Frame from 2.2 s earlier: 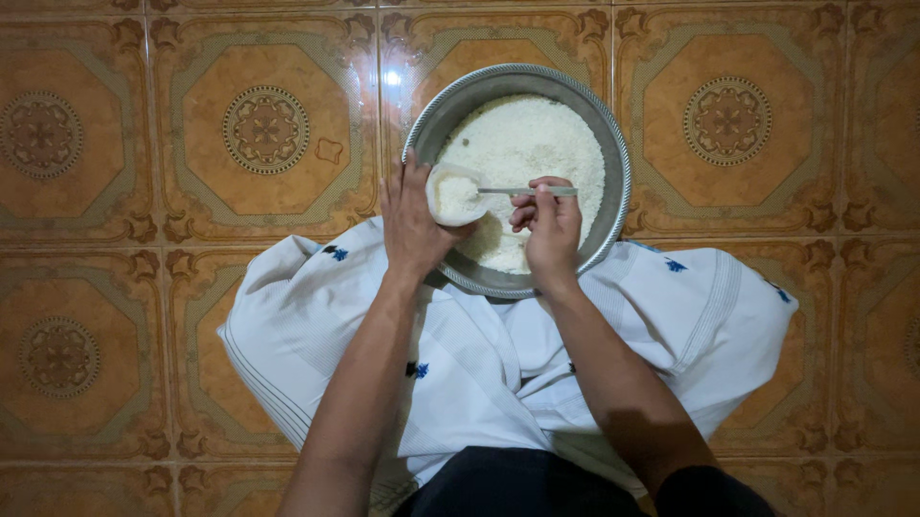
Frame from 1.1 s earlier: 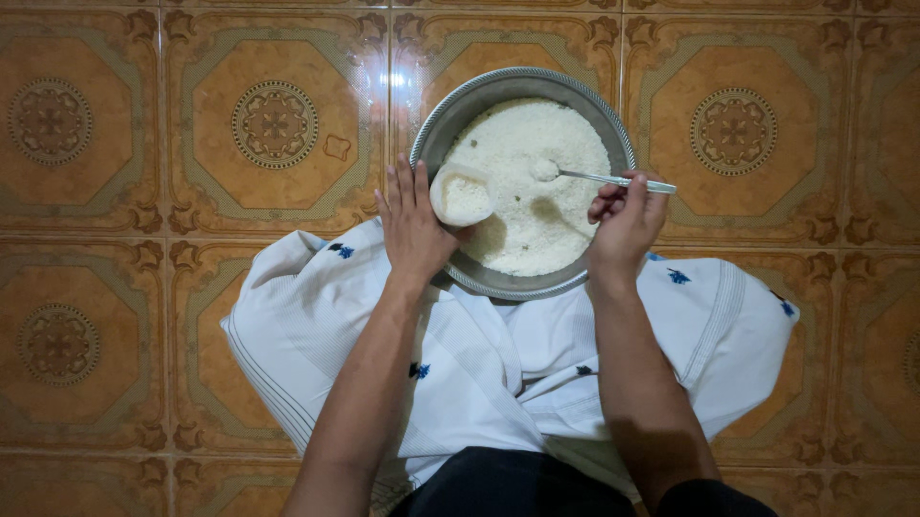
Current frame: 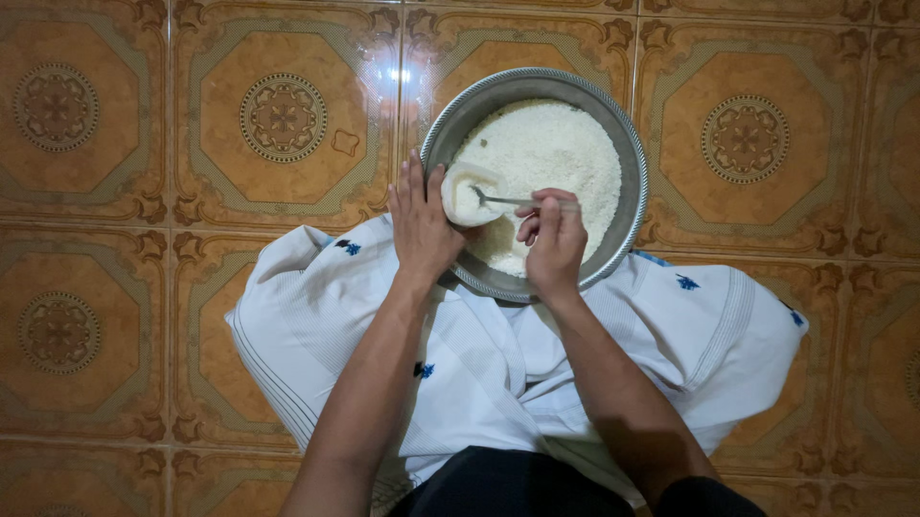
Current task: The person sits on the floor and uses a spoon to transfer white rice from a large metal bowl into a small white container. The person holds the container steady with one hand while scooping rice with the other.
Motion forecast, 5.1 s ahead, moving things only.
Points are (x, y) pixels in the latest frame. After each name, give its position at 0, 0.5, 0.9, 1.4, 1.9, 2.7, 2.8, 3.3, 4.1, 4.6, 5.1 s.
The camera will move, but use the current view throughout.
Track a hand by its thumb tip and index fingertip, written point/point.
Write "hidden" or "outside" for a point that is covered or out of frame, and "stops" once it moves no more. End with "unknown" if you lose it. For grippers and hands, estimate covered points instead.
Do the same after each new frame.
metal spoon: (520, 203) (604, 184) (668, 177) (558, 202) (529, 199) (666, 172) (666, 172) (529, 203) (610, 181) (666, 176) (542, 204)
left hand: (480, 226)/(438, 165) (478, 229)/(437, 166) (476, 224)/(437, 164) (479, 227)/(436, 167) (480, 227)/(435, 168) (478, 229)/(434, 167) (478, 228)/(434, 166) (479, 228)/(434, 169) (465, 217)/(418, 156) stops
right hand: (551, 200)/(536, 198) (652, 183)/(631, 183) (710, 179)/(688, 177) (590, 202)/(575, 199) (566, 192)/(550, 191) (705, 171)/(684, 173) (694, 177)/(675, 177) (548, 203)/(537, 199) (660, 179)/(635, 181) (702, 180)/(683, 178) (568, 206)/(556, 201)

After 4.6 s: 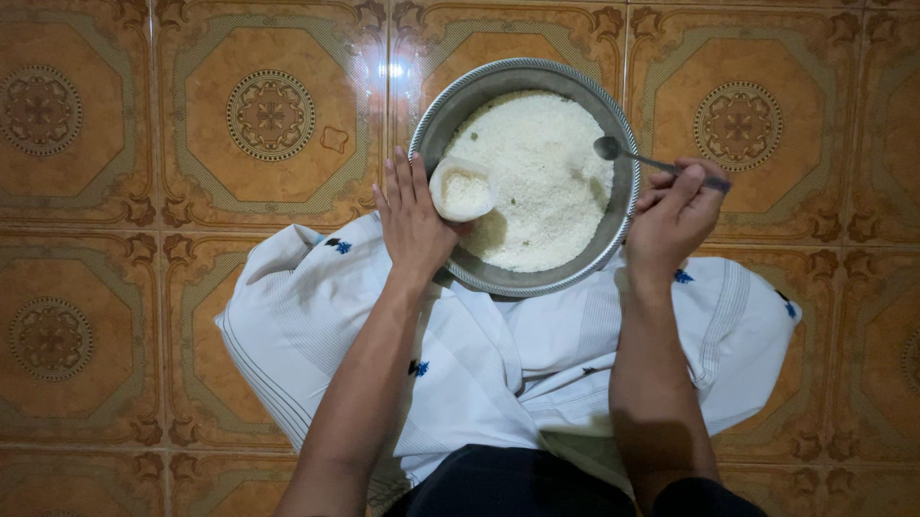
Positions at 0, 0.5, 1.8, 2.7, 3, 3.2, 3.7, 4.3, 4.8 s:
metal spoon: (661, 165) (536, 196) (656, 168) (509, 198) (522, 192) (548, 185) (646, 166) (570, 184) (515, 197)
right hand: (697, 169)/(679, 167) (562, 198)/(550, 193) (702, 166)/(681, 167) (530, 201)/(516, 198) (564, 187)/(549, 185) (592, 181)/(576, 180) (692, 164)/(669, 164) (603, 189)/(585, 181) (547, 193)/(531, 191)

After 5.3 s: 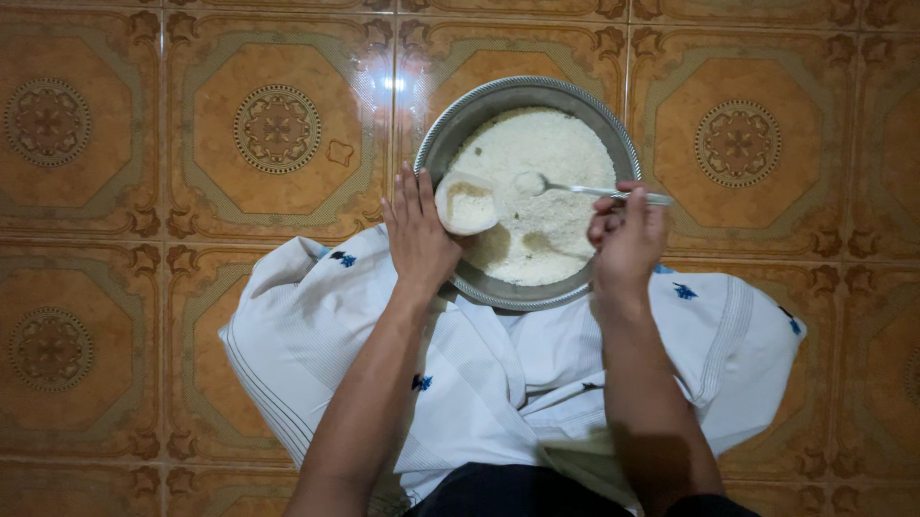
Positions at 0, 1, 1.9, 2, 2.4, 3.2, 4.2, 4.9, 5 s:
metal spoon: (594, 191) (566, 201) (575, 197) (599, 193) (660, 188) (509, 215) (640, 184) (529, 207) (517, 207)
right hand: (642, 190)/(622, 190) (601, 201)/(584, 200) (623, 192)/(604, 191) (645, 192)/(625, 191) (699, 188)/(681, 187) (531, 217)/(519, 211) (685, 182)/(661, 185) (556, 208)/(544, 203) (541, 207)/(528, 204)

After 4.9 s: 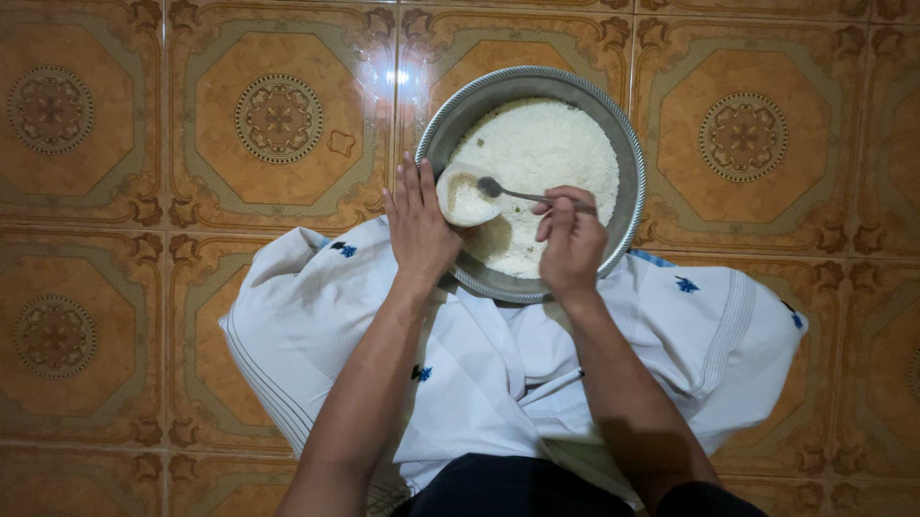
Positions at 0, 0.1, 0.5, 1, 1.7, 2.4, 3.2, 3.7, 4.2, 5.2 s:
metal spoon: (535, 198) (523, 198) (527, 195) (631, 167) (587, 186) (531, 196) (636, 173) (570, 192) (512, 208) (631, 175)
right hand: (562, 199)/(549, 195) (546, 199)/(533, 196) (569, 192)/(553, 190) (680, 172)/(659, 171) (628, 191)/(608, 187) (573, 192)/(558, 191) (676, 179)/(657, 174) (606, 198)/(587, 193) (537, 206)/(522, 205) (677, 179)/(656, 175)

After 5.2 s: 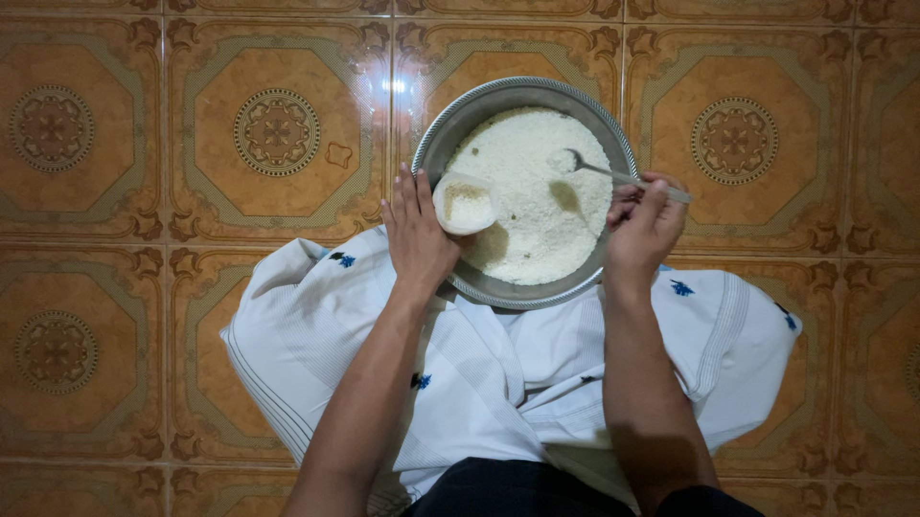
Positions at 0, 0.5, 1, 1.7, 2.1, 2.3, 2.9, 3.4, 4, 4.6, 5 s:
metal spoon: (620, 177) (590, 185) (517, 215) (570, 191) (613, 178) (629, 173) (521, 210) (529, 202) (619, 175) (536, 212) (505, 217)
right hand: (664, 180)/(644, 176) (625, 197)/(606, 193) (538, 213)/(524, 211) (617, 190)/(597, 189) (657, 181)/(636, 178) (661, 181)/(647, 174) (546, 211)/(531, 208) (571, 198)/(553, 196) (656, 185)/(638, 178) (566, 214)/(550, 210) (534, 216)/(517, 213)

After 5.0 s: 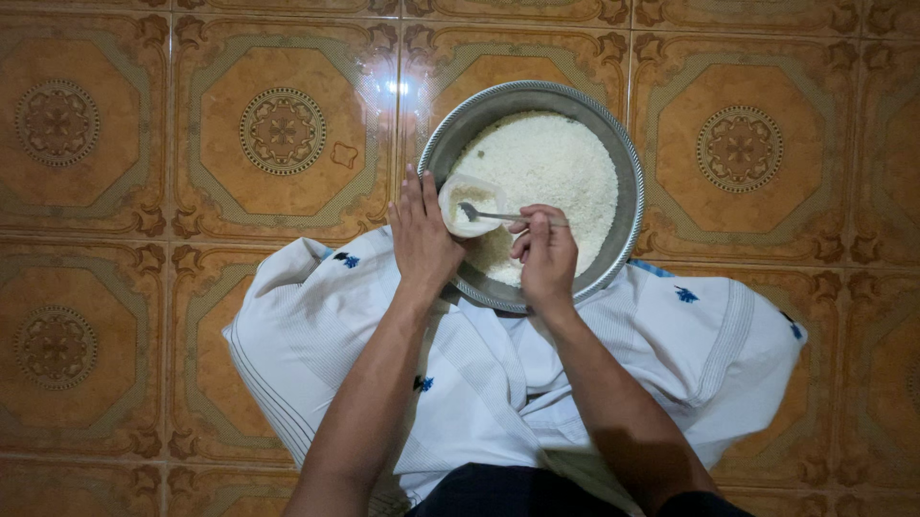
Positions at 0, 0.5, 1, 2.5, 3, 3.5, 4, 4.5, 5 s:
metal spoon: (510, 217) (556, 201) (631, 179) (583, 190) (636, 174) (539, 214) (520, 216) (576, 199) (648, 189)
right hand: (540, 216)/(523, 213) (599, 198)/(581, 198) (673, 188)/(651, 184) (630, 194)/(611, 191) (667, 188)/(649, 177) (568, 213)/(552, 211) (554, 211)/(536, 210) (624, 195)/(602, 196) (685, 189)/(661, 190)

